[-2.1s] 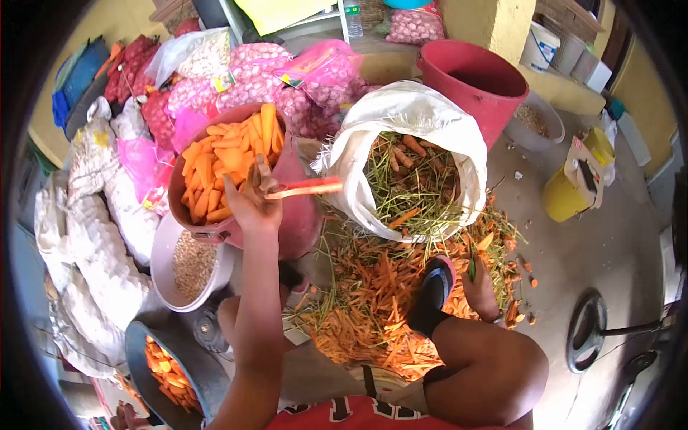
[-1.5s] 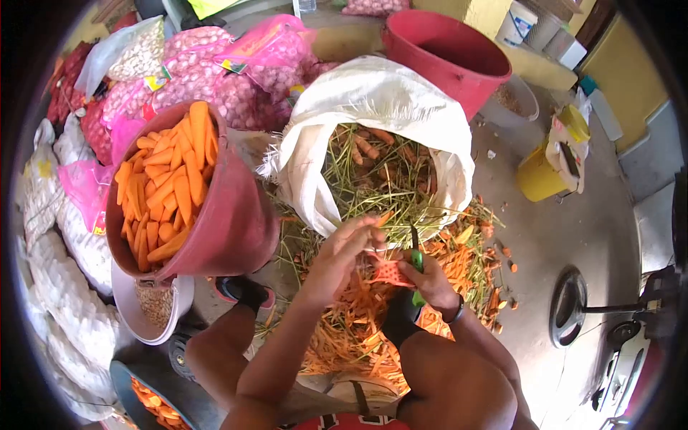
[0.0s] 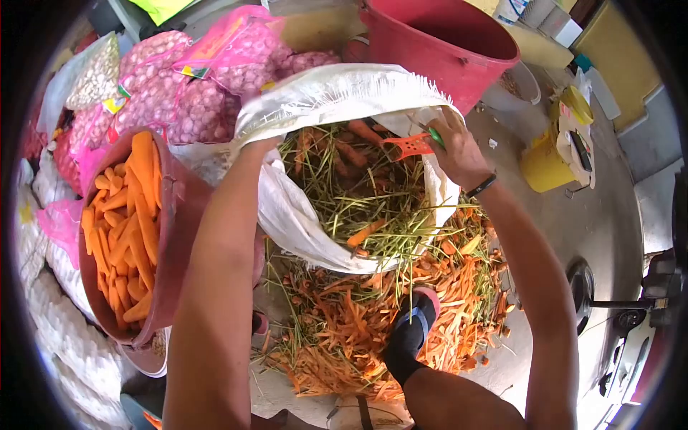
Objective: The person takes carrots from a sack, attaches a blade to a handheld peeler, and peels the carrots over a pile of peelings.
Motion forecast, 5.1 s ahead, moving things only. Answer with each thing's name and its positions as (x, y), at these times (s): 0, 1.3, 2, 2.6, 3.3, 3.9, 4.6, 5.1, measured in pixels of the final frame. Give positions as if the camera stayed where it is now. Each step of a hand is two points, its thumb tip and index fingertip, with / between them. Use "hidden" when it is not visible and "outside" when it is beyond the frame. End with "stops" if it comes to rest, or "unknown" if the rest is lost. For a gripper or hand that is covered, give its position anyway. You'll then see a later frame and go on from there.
orange plastic peeler: (409, 145) (388, 126) (433, 276) (485, 311) (467, 326) (444, 333) (404, 361) (343, 354)
green-handled knife: (433, 134) (410, 114) (459, 291) (505, 318) (488, 331) (468, 334) (436, 340) (352, 333)
white sack of carrots: (349, 167) (337, 196) (341, 185) stops
bunch of green carrot stems: (385, 220) (385, 220) (377, 227) (493, 210) (472, 253) stops
left hand: (286, 126)/(282, 110) (251, 206)/(252, 194) (376, 264)/(373, 210) (483, 248)/(483, 230) (364, 218)/(358, 204) (358, 233)/(355, 220) (324, 356)/(334, 333) (335, 348)/(329, 337)
right hand: (430, 137)/(434, 123) (403, 116)/(407, 105) (450, 280)/(445, 277) (496, 307)/(497, 302) (473, 326)/(472, 319) (456, 335)/(454, 328) (422, 346)/(420, 326) (349, 339)/(345, 325)

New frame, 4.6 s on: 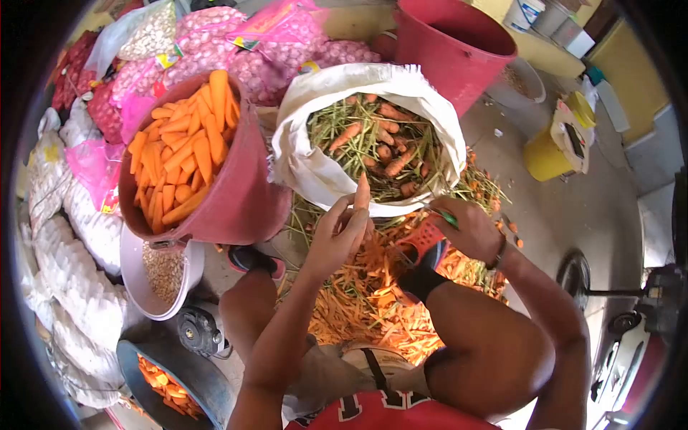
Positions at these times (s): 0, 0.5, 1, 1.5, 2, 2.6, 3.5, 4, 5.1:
orange plastic peeler: (423, 238) (369, 252) (390, 268) (366, 215) (383, 202) (435, 185) (441, 226) stops
green-handled knife: (446, 217) (378, 231) (390, 250) (392, 204) (420, 181) (482, 149) (501, 226) (484, 230) (495, 220)
carrot: (362, 197) (362, 225) (348, 225) (353, 206) (364, 216) (364, 202) (356, 263) (364, 265) (351, 248)
left hand: (365, 213)/(372, 204) (366, 234)/(360, 231) (348, 228)/(353, 221) (350, 189)/(357, 180) (370, 193)/(380, 184) (361, 173)/(377, 166) (364, 236)/(378, 222) (390, 263)/(390, 252) (339, 211)/(359, 197)
right hand: (436, 221)/(434, 206) (375, 236)/(373, 225) (390, 263)/(391, 249) (370, 219)/(373, 180) (395, 198)/(409, 161) (439, 177)/(454, 128) (436, 222)/(478, 186) (434, 223)/(467, 194) (441, 225)/(463, 197)

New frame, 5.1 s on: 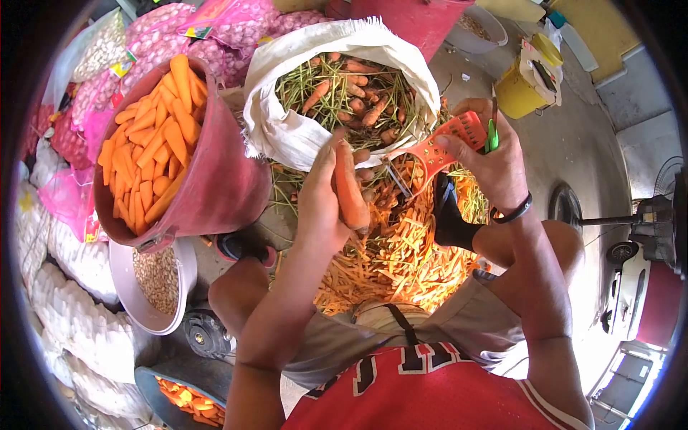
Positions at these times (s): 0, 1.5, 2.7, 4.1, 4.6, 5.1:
orange plastic peeler: (439, 149) (446, 122) (426, 138) (384, 211) (385, 216) (389, 211)
green-handled knife: (492, 130) (488, 107) (466, 123) (417, 202) (420, 206) (420, 197)
carrot: (350, 189) (377, 207) (370, 211) (365, 201) (361, 205) (365, 210)
left hand: (331, 151)/(348, 137) (372, 176)/(389, 161) (367, 179)/(384, 170) (358, 169)/(375, 158) (355, 167)/(376, 158) (356, 176)/(373, 164)
right hand: (441, 142)/(456, 114) (445, 117)/(479, 95) (427, 135)/(456, 101) (388, 212)/(400, 164) (386, 222)/(401, 167) (385, 216)/(405, 162)

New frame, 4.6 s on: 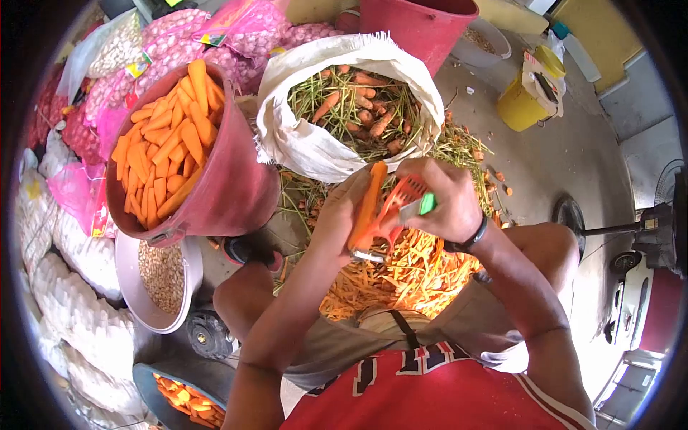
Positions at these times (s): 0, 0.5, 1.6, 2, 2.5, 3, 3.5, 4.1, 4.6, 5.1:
orange plastic peeler: (389, 214) (393, 209) (424, 161) (433, 147) (399, 204) (366, 226) (367, 228) (349, 183) (375, 201) (302, 169)
green-handled knife: (421, 205) (422, 197) (465, 143) (467, 124) (408, 173) (408, 172) (405, 183) (400, 179) (411, 185) (403, 178)
carrot: (368, 205) (371, 210) (368, 218) (368, 218) (368, 206) (367, 174) (372, 174) (248, 170) (157, 175) (157, 175)
left hand: (363, 170)/(382, 162) (364, 177)/(380, 168) (370, 182)/(385, 175) (371, 180)/(391, 176) (358, 174)/(372, 163) (337, 162)/(349, 164) (343, 169)/(348, 169) (248, 160)/(288, 132) (388, 203)/(390, 190) (288, 152)/(332, 159)
right hand: (391, 220)/(404, 169) (389, 214)/(408, 165) (418, 159)/(448, 124) (430, 137)/(455, 107) (407, 184)/(412, 162) (385, 201)/(399, 164) (390, 202)/(406, 182) (384, 185)/(380, 160) (399, 192)/(381, 164) (374, 170)/(366, 175)

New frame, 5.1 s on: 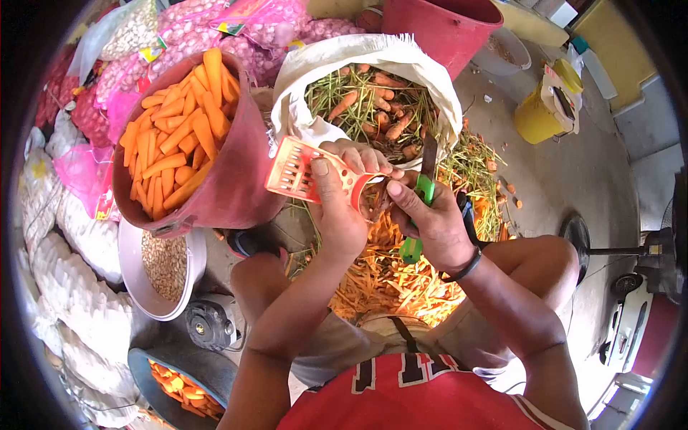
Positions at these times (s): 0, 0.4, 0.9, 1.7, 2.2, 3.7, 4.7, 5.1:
orange plastic peeler: (320, 177) (309, 162) (316, 159) (300, 149) (298, 149) (315, 153) (312, 154) (309, 156)
green-handled knife: (424, 193) (410, 179) (412, 187) (401, 199) (364, 185) (373, 188) (375, 182) (366, 202)
left hand: (307, 160)/(352, 169) (281, 145)/(330, 160) (279, 144)/(338, 153) (263, 133)/(319, 139) (264, 131)/(315, 136) (289, 132)/(332, 142) (286, 133)/(330, 143) (283, 132)/(325, 150)
right hand: (394, 183)/(385, 187) (377, 177)/(370, 172) (381, 188)/(376, 194) (382, 196)/(378, 203) (370, 195)/(366, 195) (369, 195)/(380, 205) (373, 189)/(384, 201) (362, 207)/(373, 217)

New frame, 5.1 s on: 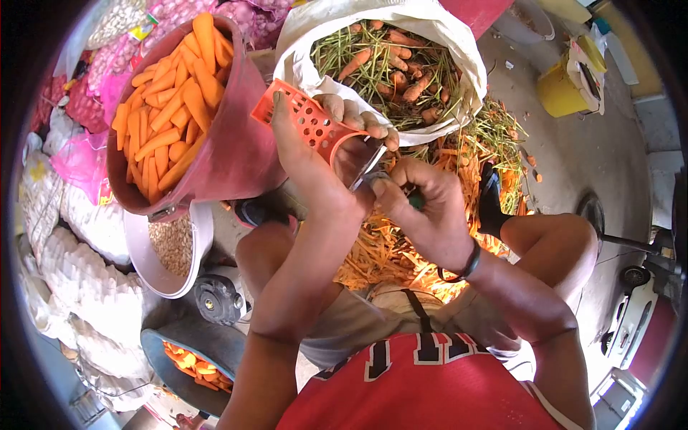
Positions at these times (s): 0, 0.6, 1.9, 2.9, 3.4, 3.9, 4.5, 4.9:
orange plastic peeler: (312, 125) (314, 125) (305, 110) (327, 108) (324, 101) (325, 95) (320, 101) (325, 98)
green-handled knife: (385, 181) (388, 191) (396, 150) (403, 149) (425, 141) (414, 140) (398, 137) (401, 137)
left hand: (278, 97)/(333, 117) (277, 95)/(332, 117) (270, 91)/(336, 100) (276, 101)/(355, 105) (249, 90)/(351, 81) (295, 63)/(344, 68) (287, 78)/(349, 79) (301, 72)/(350, 80)
right hand: (380, 187)/(394, 200) (375, 191)/(383, 201) (397, 159)/(405, 177) (398, 168)/(408, 181) (428, 139)/(433, 162) (414, 140)/(415, 159) (392, 161)/(404, 176) (393, 163)/(405, 178)

